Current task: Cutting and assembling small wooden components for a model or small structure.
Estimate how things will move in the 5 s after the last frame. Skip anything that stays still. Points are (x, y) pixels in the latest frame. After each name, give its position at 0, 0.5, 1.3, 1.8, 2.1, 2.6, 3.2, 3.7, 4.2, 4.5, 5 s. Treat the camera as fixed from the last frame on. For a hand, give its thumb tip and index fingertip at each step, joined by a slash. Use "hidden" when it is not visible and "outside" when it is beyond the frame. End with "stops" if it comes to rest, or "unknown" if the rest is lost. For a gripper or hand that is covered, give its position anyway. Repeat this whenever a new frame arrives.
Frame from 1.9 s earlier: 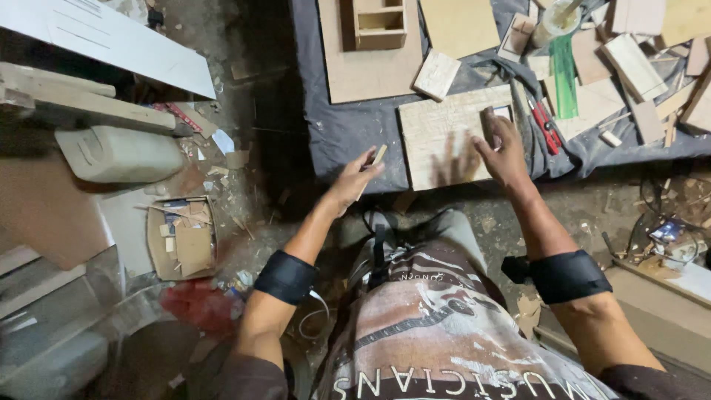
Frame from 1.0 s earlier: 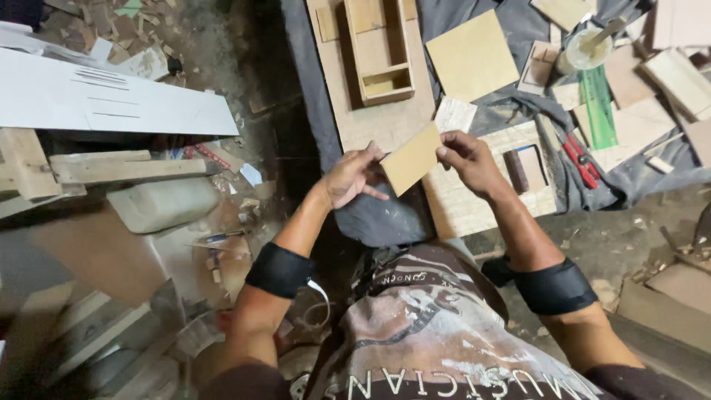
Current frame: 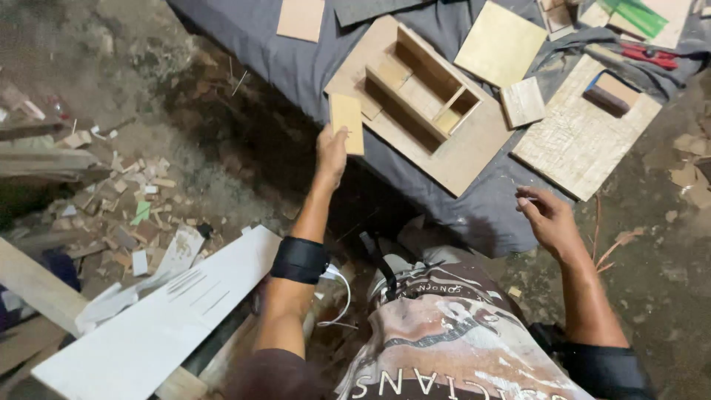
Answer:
small rectangular plywood panel: (347, 122) (357, 41) (379, 25) (381, 31) (378, 31) (379, 41) stops
left hand: (344, 129)/(350, 129) (353, 56)/(357, 56) (365, 43)/(390, 0) (354, 67)/(404, 25) (357, 55)/(397, 21) (359, 67)/(399, 12) (362, 68)/(401, 11) (362, 69)/(404, 15) (364, 70)/(402, 8) stops
right hand: (521, 202)/(519, 192) (507, 145)/(508, 135) (447, 150)/(457, 150) (436, 158)/(448, 157) (430, 163)/(441, 163) (424, 166)/(435, 165) (413, 182)/(425, 181) (409, 178)/(421, 177) (406, 176)/(417, 176) (437, 133)/(451, 129) (409, 36)/(411, 23)

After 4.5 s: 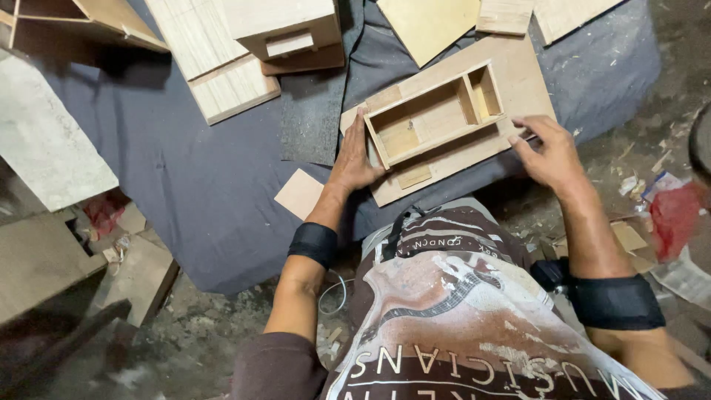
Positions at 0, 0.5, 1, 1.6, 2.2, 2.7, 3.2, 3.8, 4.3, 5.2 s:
left hand: (389, 168)/(357, 107) (389, 167)/(357, 111) (387, 170)/(360, 109) (379, 161)/(368, 128) (384, 137)/(363, 121) (382, 136)/(363, 120) (388, 135)/(368, 116) (385, 137)/(370, 116) (385, 137)/(372, 119) (389, 135)/(377, 119)
right hand: (514, 139)/(516, 120) (391, 115)/(379, 106) (390, 114)/(376, 107) (391, 117)/(374, 102) (496, 80)/(493, 67) (489, 84)/(486, 70) (493, 89)/(493, 68) (498, 85)/(493, 69) (499, 83)/(497, 67) (507, 78)/(505, 62)

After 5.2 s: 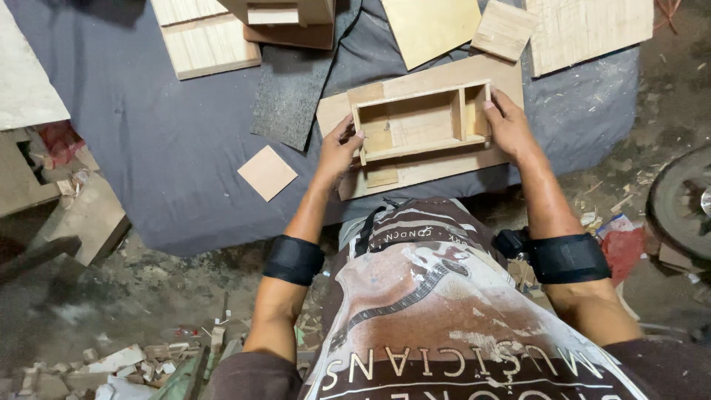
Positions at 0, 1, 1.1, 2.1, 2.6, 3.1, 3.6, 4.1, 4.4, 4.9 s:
left hand: (363, 133)/(355, 114) (357, 128)/(351, 111) (358, 128)/(352, 112) (366, 173)/(344, 113) (364, 166)/(349, 102) (364, 163)/(347, 99) (365, 166)/(346, 98) (347, 170)/(338, 129) (367, 165)/(354, 154) (375, 165)/(355, 162)
right hand: (488, 103)/(490, 86) (430, 102)/(415, 94) (429, 102)/(416, 97) (421, 174)/(416, 147) (421, 189)/(423, 167) (423, 199)/(427, 174) (434, 206)/(439, 182) (525, 168)/(541, 148) (548, 108)/(554, 85) (450, 66)/(435, 50)

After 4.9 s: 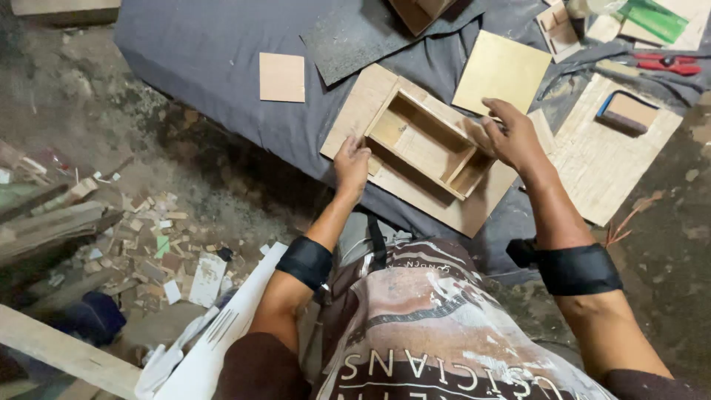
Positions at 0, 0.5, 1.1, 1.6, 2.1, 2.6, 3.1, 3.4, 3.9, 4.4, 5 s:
left hand: (367, 149)/(354, 135) (383, 145)/(359, 136) (382, 146)/(362, 134) (385, 140)/(374, 129) (382, 137)/(376, 130) (359, 146)/(354, 117) (363, 140)/(387, 75) (356, 109)/(383, 91) (389, 112)/(393, 94) (388, 119)/(392, 101) (388, 112)/(393, 104)
right hand: (484, 120)/(484, 101) (411, 107)/(408, 84) (405, 104)/(399, 87) (404, 106)/(399, 86) (404, 105)/(398, 86) (450, 99)/(456, 70) (509, 178)/(526, 164) (490, 190)/(499, 178) (484, 179)/(488, 168) (488, 173)/(494, 162) (485, 186)/(492, 173)

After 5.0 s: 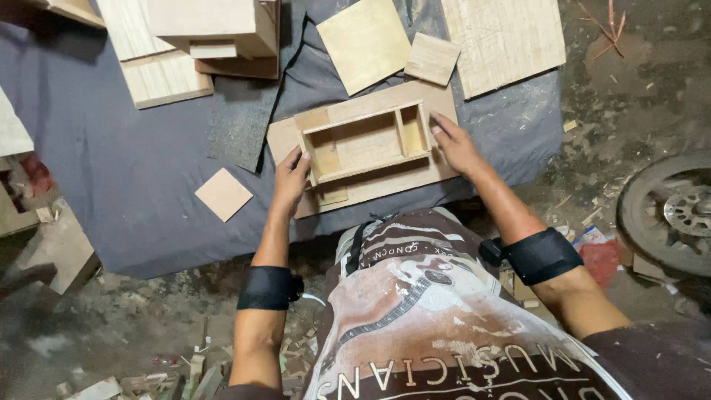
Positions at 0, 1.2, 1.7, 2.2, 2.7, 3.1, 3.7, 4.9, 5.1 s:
left hand: (308, 154)/(308, 143) (307, 152)/(309, 146) (307, 153)/(307, 147) (307, 154)/(307, 149) (302, 151)/(309, 150) (303, 157)/(309, 154) stops
right hand: (434, 130)/(431, 114) (413, 115)/(420, 108) (414, 113)/(417, 111) (412, 114)/(417, 109) (440, 112)/(442, 104) (443, 123)/(441, 114) (434, 142)/(434, 148) (432, 138)/(432, 137) (432, 139)/(432, 139)

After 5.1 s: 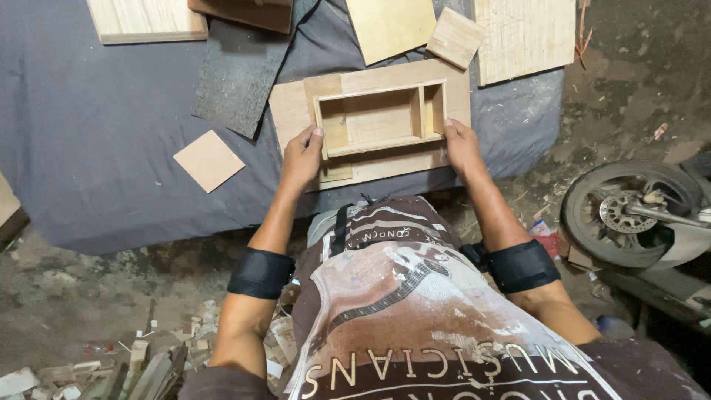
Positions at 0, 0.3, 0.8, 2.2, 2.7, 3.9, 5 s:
left hand: (319, 129)/(317, 125) (319, 130)/(315, 126) (316, 129)/(321, 130) (309, 135)/(312, 129) (317, 160)/(314, 132) (313, 115)/(317, 91) (315, 122)/(308, 96)
right hand: (447, 121)/(443, 121) (451, 120)/(442, 119) (460, 127)/(456, 116) (472, 118)/(469, 102) (469, 92)/(467, 73) (379, 94)/(370, 87) (381, 135)/(371, 115)

